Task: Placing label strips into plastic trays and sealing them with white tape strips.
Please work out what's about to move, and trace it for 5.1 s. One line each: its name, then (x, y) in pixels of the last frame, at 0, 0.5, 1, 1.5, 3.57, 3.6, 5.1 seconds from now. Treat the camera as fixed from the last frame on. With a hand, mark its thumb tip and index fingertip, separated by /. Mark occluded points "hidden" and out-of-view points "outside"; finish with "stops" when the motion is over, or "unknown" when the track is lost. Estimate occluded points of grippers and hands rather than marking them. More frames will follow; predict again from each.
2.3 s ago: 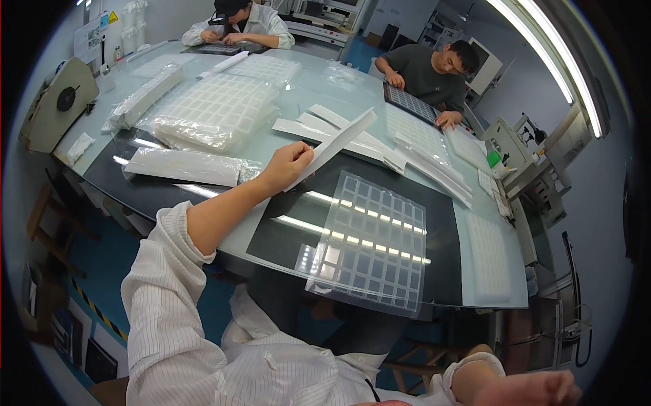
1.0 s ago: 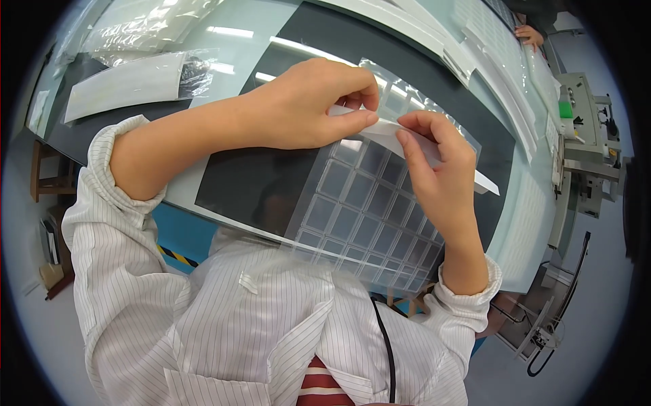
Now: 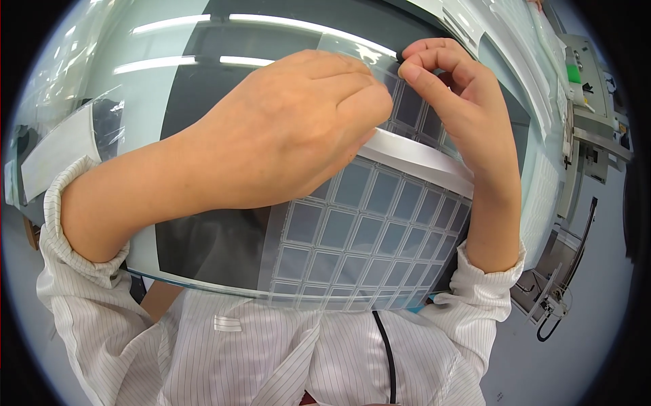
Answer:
long white label backing strip: (407, 152) (405, 152) (406, 151) (404, 158) (400, 192) (399, 192) (393, 177)
left hand: (354, 123)/(365, 115) (344, 123)/(356, 117) (355, 122)/(363, 116) (352, 131)/(364, 120) (336, 168)/(360, 162) (336, 169)/(360, 163) (356, 161)/(346, 151)
right hand: (406, 71)/(407, 74) (408, 70)/(405, 70) (402, 75)/(407, 76) (407, 74)/(404, 72) (386, 108)/(395, 112) (384, 107)/(393, 110) (412, 169)/(418, 165)

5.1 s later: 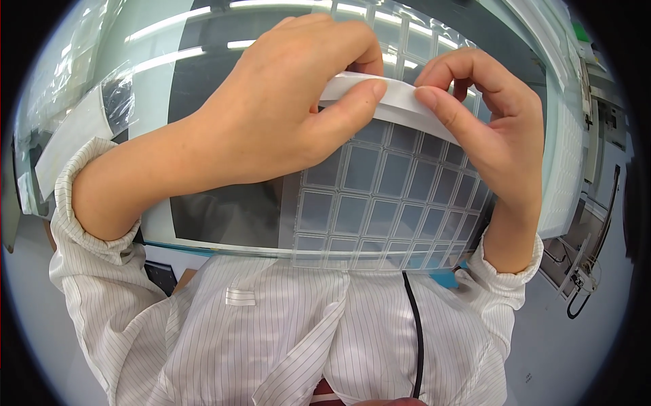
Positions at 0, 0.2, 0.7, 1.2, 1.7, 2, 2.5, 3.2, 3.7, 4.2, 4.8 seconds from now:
long white label backing strip: (409, 106) (422, 115) (425, 121) (425, 136) (418, 141) (419, 142) (421, 144) (408, 118) (410, 116) (413, 138) (416, 163)
left hand: (368, 91)/(355, 82) (367, 94)/(357, 87) (372, 104)/(367, 89) (381, 122)/(385, 100) (376, 129)/(380, 106) (378, 129)/(381, 105) (380, 131)/(388, 105) (375, 98)/(369, 86) (359, 98)/(352, 87) unknown
right hand: (429, 99)/(434, 95) (456, 65)/(452, 66) (430, 60)/(436, 66) (425, 62)/(436, 65) (426, 56)/(429, 64) (453, 80)/(453, 78) (458, 81)/(454, 79) (436, 52)/(431, 53) (439, 108)/(441, 97) (420, 99)/(423, 97) (411, 102)/(423, 103)

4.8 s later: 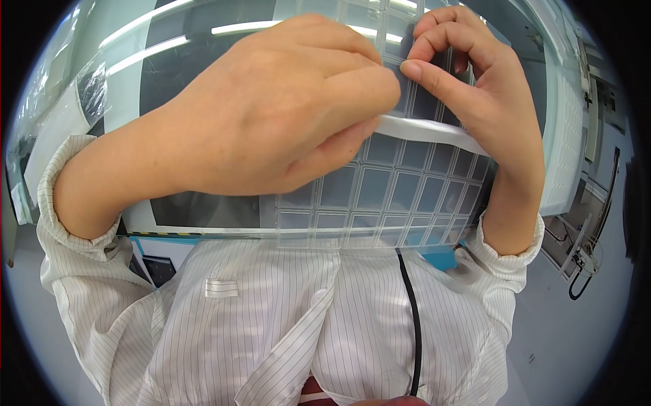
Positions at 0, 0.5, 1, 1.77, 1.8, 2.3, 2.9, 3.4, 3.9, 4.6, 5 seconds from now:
long white label backing strip: (419, 130) (416, 135) (419, 134) (437, 141) (440, 145) (459, 151) (442, 143) (442, 150) (432, 158) (404, 80) (379, 45)
left hand: (349, 108)/(365, 107) (339, 119)/(366, 110) (351, 114)/(371, 105) (360, 112)/(372, 104) (360, 116)/(374, 108) (398, 123)/(408, 117) (378, 117)/(386, 110) (375, 121)/(391, 112) (360, 135)/(370, 132) (338, 45)/(320, 49) (312, 27)/(302, 27)
right hand: (407, 66)/(421, 67) (414, 62)/(412, 57) (408, 42)/(417, 38) (461, 68)/(462, 64) (458, 65)/(461, 61) (495, 106)/(488, 101) (434, 63)/(450, 66) (433, 69)/(443, 66) (403, 51)/(435, 44) (396, 65)/(398, 43) outside

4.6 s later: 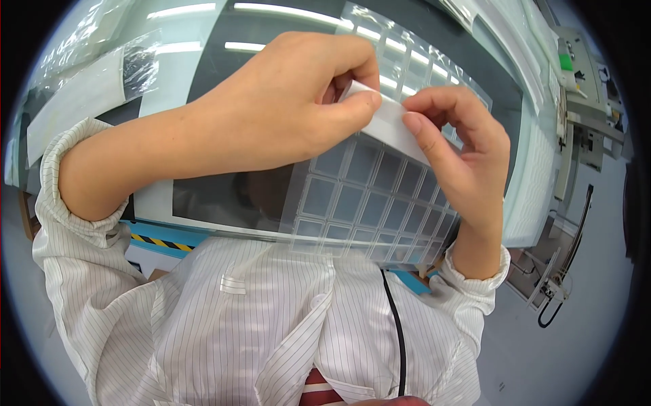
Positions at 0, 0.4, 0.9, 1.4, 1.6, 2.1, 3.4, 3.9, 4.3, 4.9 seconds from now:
long white label backing strip: (412, 137) (399, 107) (396, 109) (394, 107) (397, 109) (397, 111) (408, 139) stops
left hand: (369, 102)/(353, 101) (349, 79)/(339, 76) (342, 82)/(349, 69) (337, 81)/(344, 70) (339, 81)/(348, 70) (344, 83)/(353, 69) (337, 126)/(352, 109) (330, 128)/(343, 113) (323, 133)/(338, 117) (324, 133)/(339, 117)
right hand: (407, 123)/(412, 106) (418, 37)/(415, 41) (388, 32)/(386, 34) (383, 34)/(385, 34) (382, 32)/(388, 32) (390, 29)/(388, 32) (389, 53)/(388, 54) (381, 59)/(383, 57) (377, 60)/(386, 57) (379, 55)/(381, 54)

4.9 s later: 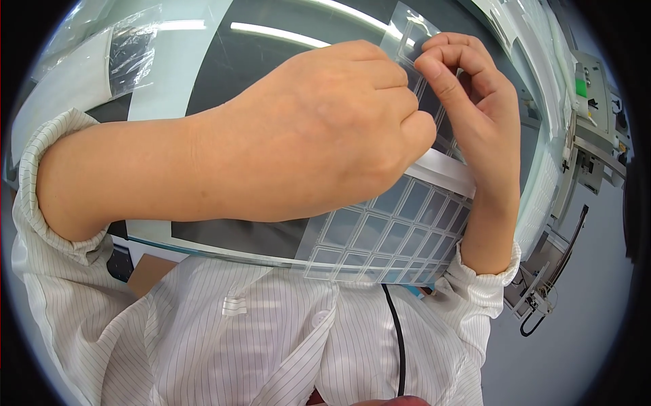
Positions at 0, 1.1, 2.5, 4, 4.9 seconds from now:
long white label backing strip: (441, 171) (447, 168) (419, 167) (410, 153) (401, 206)
left hand: (353, 146)/(375, 133) (365, 138)/(383, 134) (354, 140)/(368, 133) (372, 115)/(362, 107) (334, 166)/(349, 163)
right hand: (424, 66)/(426, 64) (463, 101)/(461, 97) (423, 80)/(424, 76) (410, 129)/(418, 100) (405, 117)/(405, 116)

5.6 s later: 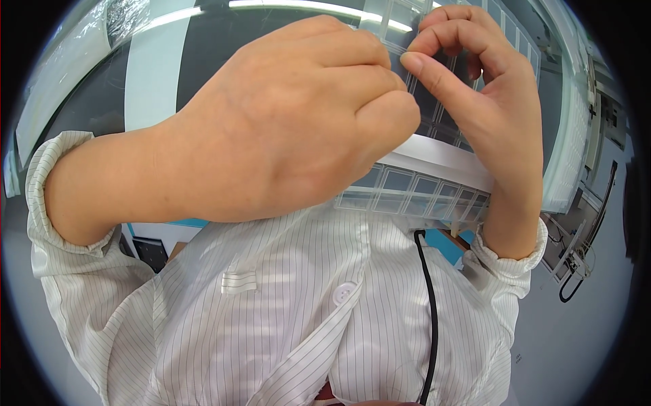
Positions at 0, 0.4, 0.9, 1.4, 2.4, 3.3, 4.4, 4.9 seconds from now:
long white label backing strip: (437, 159) (460, 163) (451, 171) (436, 128) (478, 194) (446, 179) (459, 191) (460, 200)
left hand: (356, 122)/(371, 110) (379, 113)/(389, 98) (379, 99)/(381, 85) (403, 104)/(402, 93) (389, 129)/(414, 125) (347, 126)/(389, 131) (373, 147)/(391, 126) (387, 158)/(398, 134)
right hand: (411, 57)/(420, 51) (426, 47)/(441, 47) (412, 46)/(429, 42) (440, 106)/(452, 58) (539, 126)/(541, 106) (450, 87)/(459, 86) (457, 85)/(466, 85) (459, 78)/(468, 84)

